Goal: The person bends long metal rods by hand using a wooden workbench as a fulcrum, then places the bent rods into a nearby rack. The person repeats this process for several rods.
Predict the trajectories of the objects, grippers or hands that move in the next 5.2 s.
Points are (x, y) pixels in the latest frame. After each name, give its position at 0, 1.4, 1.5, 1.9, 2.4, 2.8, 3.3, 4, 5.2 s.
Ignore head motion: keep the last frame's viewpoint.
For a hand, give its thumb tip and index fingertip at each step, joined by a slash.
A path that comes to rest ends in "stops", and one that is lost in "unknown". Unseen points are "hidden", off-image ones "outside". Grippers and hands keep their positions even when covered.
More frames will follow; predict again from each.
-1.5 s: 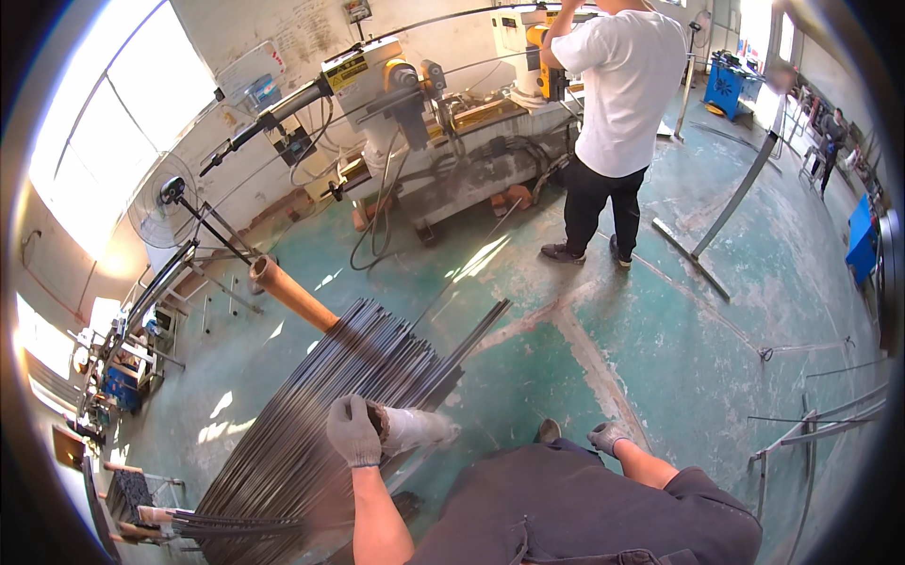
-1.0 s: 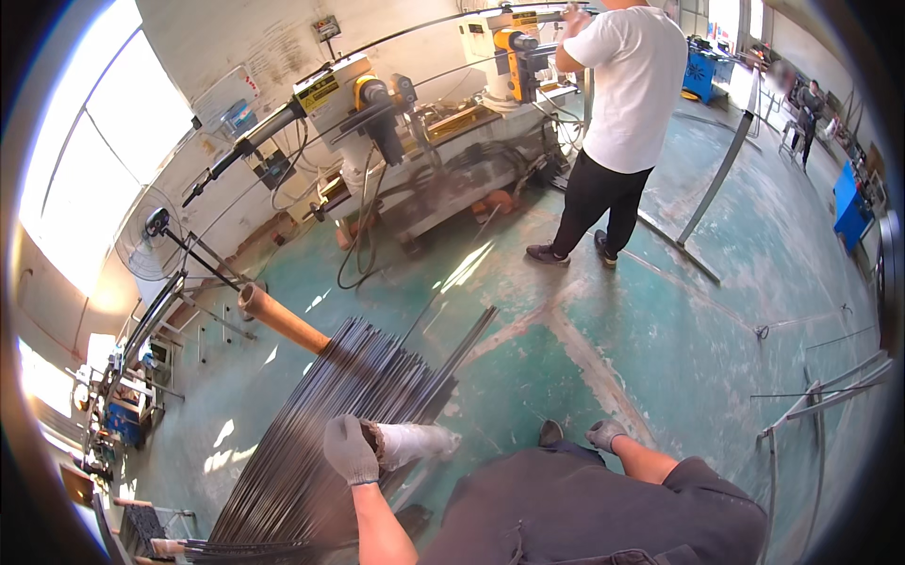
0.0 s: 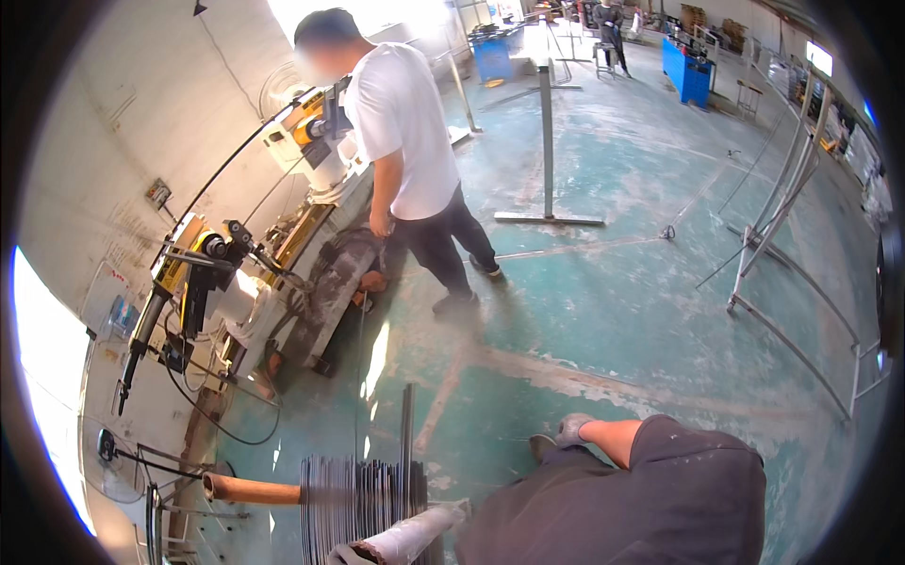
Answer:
right hand: (559, 441)/(564, 436) (549, 437)/(556, 434) (547, 436)/(554, 434) (543, 435)/(551, 433) (546, 434)/(553, 431) (547, 433)/(555, 432) (499, 431)/(496, 416) (276, 323)/(268, 291) (609, 498)/(617, 486)

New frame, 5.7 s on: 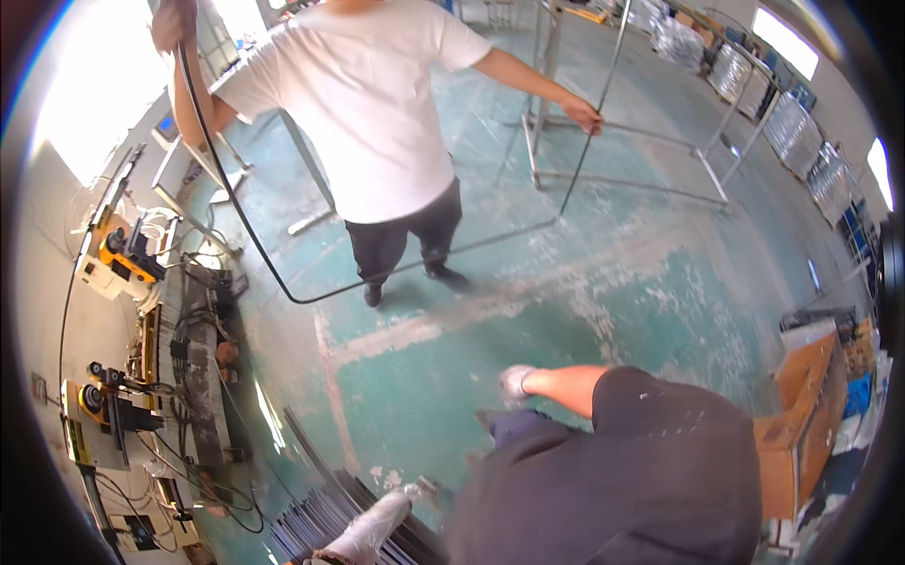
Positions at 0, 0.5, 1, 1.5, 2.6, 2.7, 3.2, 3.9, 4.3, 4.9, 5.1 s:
left hand: (313, 557)/(323, 556) (335, 531)/(325, 528) (330, 533)/(324, 535) (319, 545)/(316, 550) (484, 441)/(485, 442) (491, 436)/(492, 436) (566, 403)/(563, 403) (614, 393)/(610, 393) (662, 413)/(657, 411) (703, 406)/(700, 404) (725, 397)/(721, 395)
right hand: (505, 399)/(508, 392) (497, 440)/(493, 428) (434, 449)/(429, 436) (336, 499)/(328, 499) (331, 557)/outside (329, 557)/outside (306, 558)/(300, 564) (482, 488)/(476, 487) (558, 543)/(549, 543) (622, 516)/(615, 516) (639, 513)/(631, 513)

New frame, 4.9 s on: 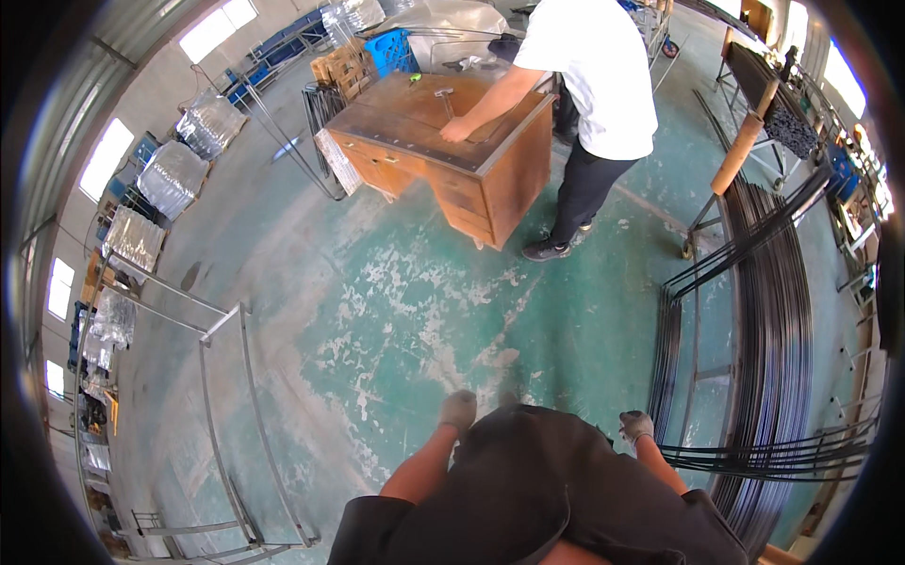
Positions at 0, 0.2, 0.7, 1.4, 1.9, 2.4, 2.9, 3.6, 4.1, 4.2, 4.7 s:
left hand: (475, 399)/(472, 398) (452, 368)/(451, 368) (432, 357)/(432, 363) (438, 299)/(438, 310) (422, 295)/(423, 301) (419, 300)/(419, 310) (420, 305)/(420, 310) (426, 287)/(426, 293) (422, 299)/(423, 303) (422, 295)/(423, 301) (422, 292)/(423, 300)
right hand: (622, 416)/(622, 416) (613, 397)/(614, 399) (581, 331)/(584, 335) (567, 292)/(572, 297) (499, 244)/(505, 233) (475, 226)/(481, 226) (546, 282)/(552, 287) (560, 287)/(561, 292) (553, 279)/(555, 283) stops

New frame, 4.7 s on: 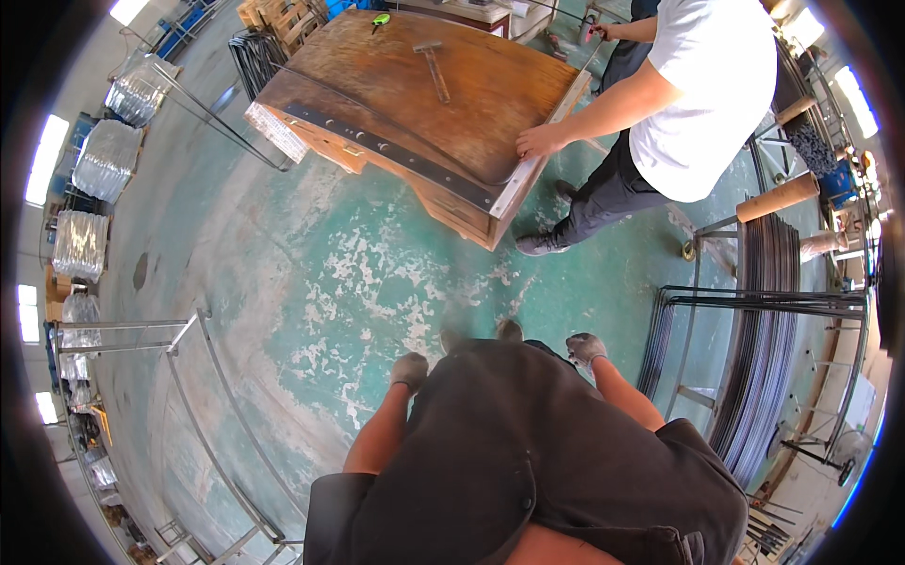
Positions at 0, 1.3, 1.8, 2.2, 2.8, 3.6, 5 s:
right hand: (569, 342)/(569, 344) (567, 331)/(565, 334) (564, 332)/(563, 341) (562, 322)/(564, 331) (559, 341)/(562, 338) stops

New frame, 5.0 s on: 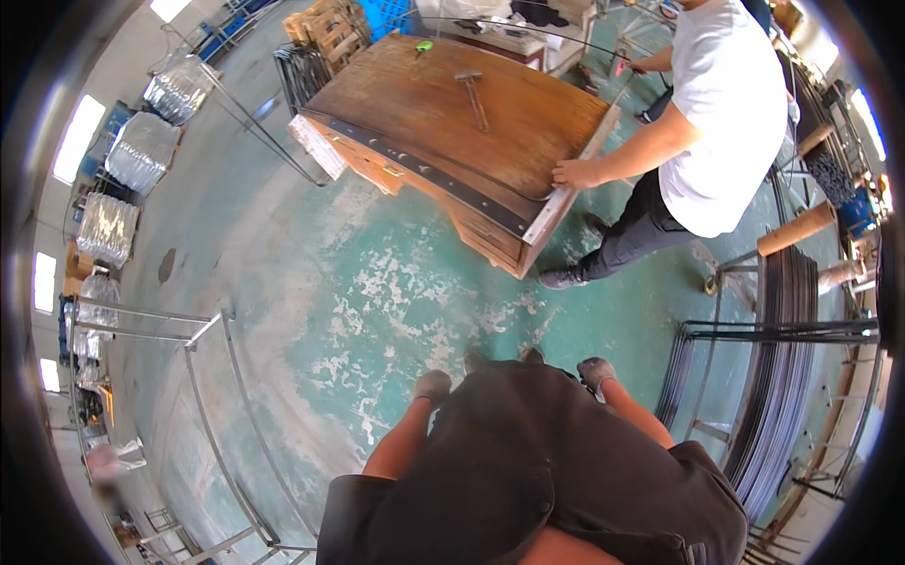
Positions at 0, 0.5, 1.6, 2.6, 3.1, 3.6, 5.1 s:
left hand: (443, 385)/(444, 385) (446, 382)/(448, 385) (451, 382)/(446, 385) (444, 380)/(444, 381) (446, 382)/(448, 383) (449, 383)/(444, 386) (374, 405)/(371, 403)
right hand: (579, 367)/(579, 368) (579, 366)/(580, 367) (577, 369)/(578, 369) (576, 369)/(580, 371) (579, 376)/(578, 375) (576, 369)/(577, 371) (481, 457)/(484, 460)

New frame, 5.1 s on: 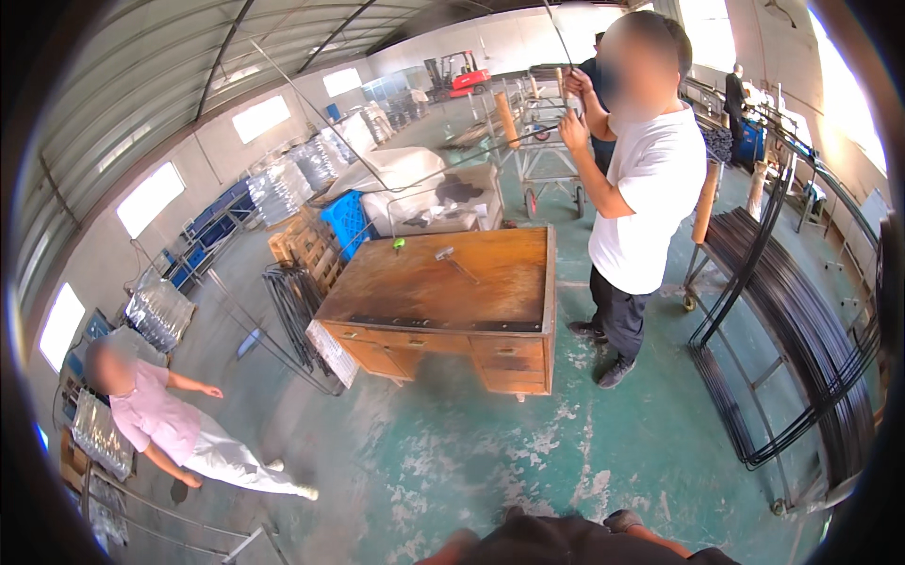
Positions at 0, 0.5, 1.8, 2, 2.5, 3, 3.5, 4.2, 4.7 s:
left hand: (478, 540)/(472, 543) (467, 513)/(466, 517) (465, 526)/(459, 526) (471, 518)/(465, 518) (477, 512)/(470, 511) (479, 517)/(472, 516) (476, 522)/(470, 519) (463, 506)/(463, 508) (434, 525)/(435, 528)
right hand: (605, 519)/(609, 524) (592, 518)/(592, 523) (586, 521)/(589, 523) (588, 517)/(591, 520) (603, 450)/(610, 439) (608, 390)/(635, 359) (590, 410)/(610, 381) (447, 289)/(460, 252) (409, 275)/(420, 248)

